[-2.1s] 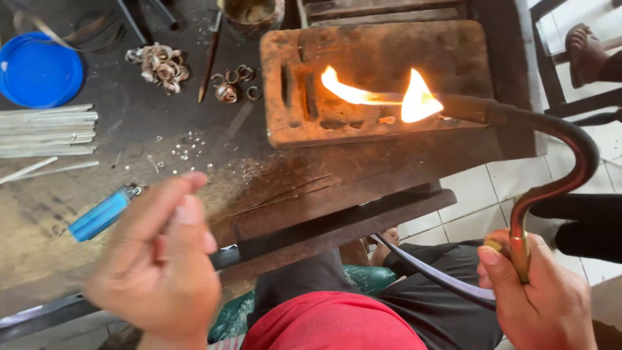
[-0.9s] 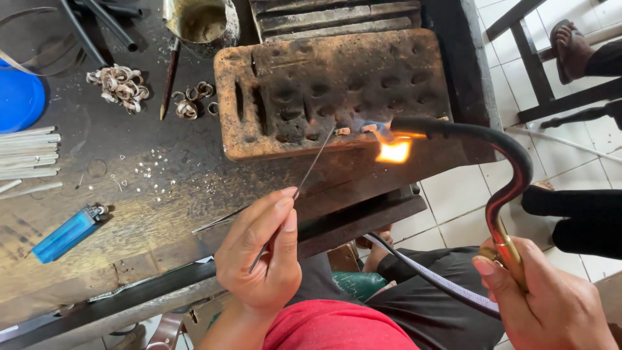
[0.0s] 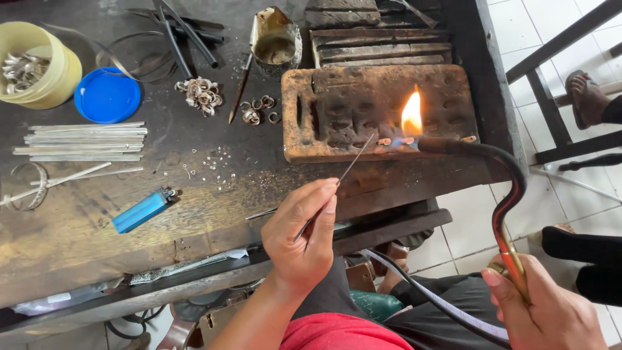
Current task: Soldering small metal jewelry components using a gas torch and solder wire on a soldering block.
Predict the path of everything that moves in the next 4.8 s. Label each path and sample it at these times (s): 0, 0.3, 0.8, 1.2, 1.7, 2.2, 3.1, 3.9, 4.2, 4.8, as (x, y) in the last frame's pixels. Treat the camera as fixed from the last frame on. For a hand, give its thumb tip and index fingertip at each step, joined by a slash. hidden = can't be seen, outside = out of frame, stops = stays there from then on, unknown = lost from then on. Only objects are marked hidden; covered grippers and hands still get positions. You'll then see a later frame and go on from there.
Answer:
gas torch with curved neck: (518, 185) (570, 183) (547, 197) (533, 208) (536, 206) (537, 207) (541, 207) (540, 213) (590, 214) (556, 214)
left hand: (331, 199)/(334, 189) (329, 198)/(334, 189) (339, 200)/(341, 191) (343, 198)/(344, 189) (343, 198)/(346, 189) (343, 198)/(346, 187) (341, 201)/(344, 193) stops
right hand: (495, 274)/(495, 278) (517, 282)/(519, 281) (501, 284)/(502, 275) (490, 283)/(491, 279) (489, 279)/(487, 279) (488, 279)/(489, 280) (488, 279)/(488, 280) (488, 285)/(491, 280) (504, 287)/(509, 278) (496, 288)/(496, 286)

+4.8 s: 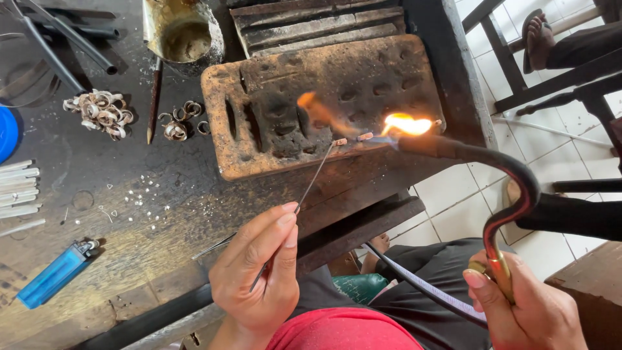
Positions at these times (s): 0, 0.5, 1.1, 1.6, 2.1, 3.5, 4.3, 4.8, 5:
gas torch with curved neck: (529, 192) (526, 188) (519, 192) (527, 191) (526, 191) (519, 195) (512, 193) (507, 197) (514, 195)
right hand: (476, 277)/(476, 273) (469, 280)/(478, 263) (470, 277)/(473, 268) (475, 281)/(477, 270) (470, 277)/(472, 274) (466, 278)/(466, 276) stops

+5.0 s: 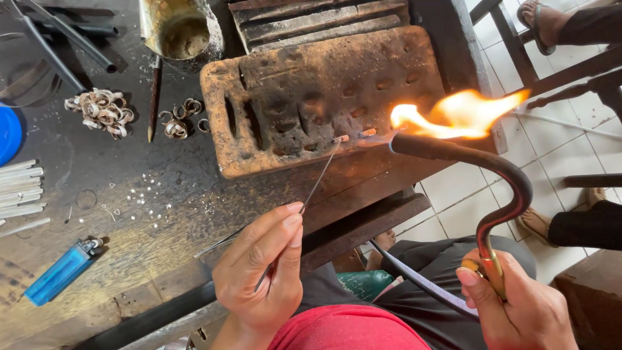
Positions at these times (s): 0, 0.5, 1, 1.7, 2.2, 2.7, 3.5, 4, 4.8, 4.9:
gas torch with curved neck: (522, 192) (523, 194) (510, 187) (502, 190) (502, 191) (509, 190) (516, 189) (523, 188) (510, 191) (510, 190)
right hand: (468, 274)/(472, 265) (469, 277)/(470, 279) (464, 272)/(462, 273) (461, 273)/(459, 265) (461, 272)/(462, 268) stops

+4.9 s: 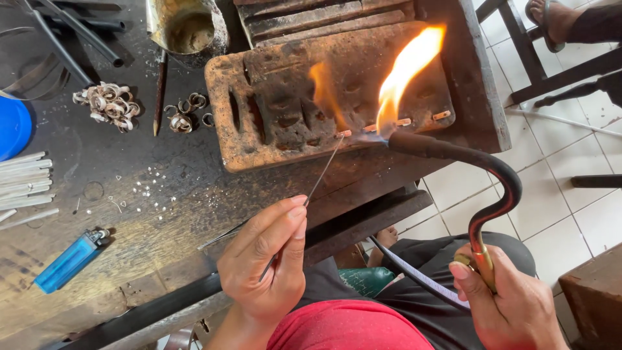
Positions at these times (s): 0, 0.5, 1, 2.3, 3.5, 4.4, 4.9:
right hand: (462, 269)/(464, 268) (465, 266)/(467, 271) (463, 266)/(465, 267) (466, 265)/(466, 268) (466, 267)/(468, 265) (466, 267)/(466, 265) (469, 273)/(476, 262)

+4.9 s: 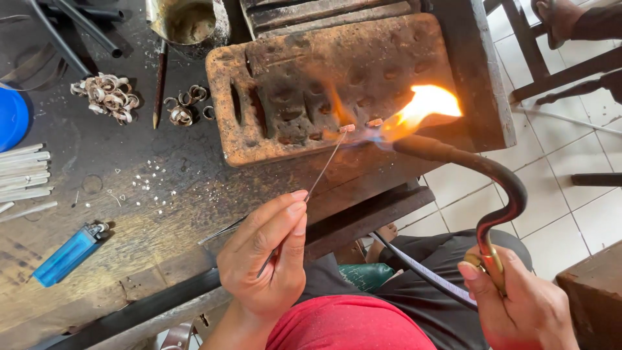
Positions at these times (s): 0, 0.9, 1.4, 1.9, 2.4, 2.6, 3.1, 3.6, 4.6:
gas torch with curved neck: (517, 195) (529, 187) (528, 187) (531, 188) (531, 186) (526, 185) (555, 169) (521, 179) (535, 161)
thin metal soldering pick: (306, 198) (307, 197) (310, 196) (309, 196) (308, 197) (309, 196) (298, 199) (282, 198) (288, 215)
left hand: (300, 220)/(301, 209) (300, 218)/(301, 208) (306, 217)/(305, 207) (304, 216)/(305, 206) (302, 217)/(304, 206) (303, 215)/(305, 205) (293, 218)/(292, 208) (279, 218)/(277, 205) (277, 231)/(284, 220)
right hand: (472, 270)/(478, 259) (471, 263)/(474, 259) (469, 263)/(472, 263) (470, 262)/(473, 262) (470, 262)/(474, 261) (470, 262)/(473, 260) (484, 258)/(487, 263) (472, 268)/(477, 279) (488, 274)/(486, 273)

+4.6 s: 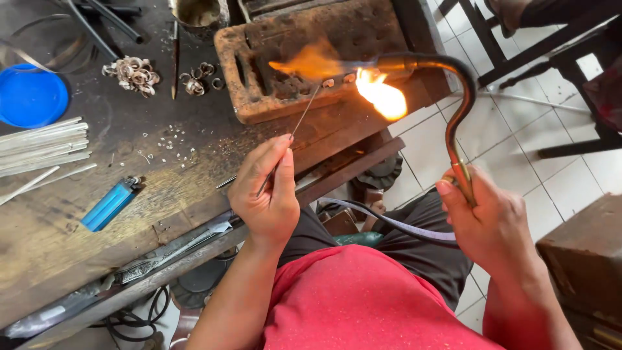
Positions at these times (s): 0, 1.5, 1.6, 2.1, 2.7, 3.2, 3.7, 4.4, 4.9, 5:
gas torch with curved neck: (468, 93) (491, 81) (486, 84) (491, 79) (468, 142) (464, 122) (491, 63) (476, 89) (475, 78) (472, 81)
thin metal soldering pick: (291, 139) (307, 134) (308, 133) (296, 130) (83, 127) (75, 124) (131, 143) (310, 132) (305, 132) (304, 131)
small silver ring: (328, 83) (328, 83) (328, 83) (321, 82) (120, 82) hidden hidden hidden hidden hidden
left hand: (284, 153)/(288, 142) (303, 149)/(304, 138) (305, 146)/(307, 137) (293, 148)/(294, 136) (86, 124)/(89, 114) (78, 121)/(77, 113) (124, 163)/(120, 148) (305, 148)/(306, 137) (298, 149)/(303, 138) (297, 150)/(302, 138)
right hand: (447, 186)/(447, 188) (452, 173)/(455, 174) (451, 174)/(452, 175) (451, 176)/(454, 174) (449, 166)/(448, 163) (448, 162)/(448, 165) (453, 168)/(455, 167) (479, 175)/(500, 186) (488, 169)/(505, 177) (483, 171)/(513, 180)

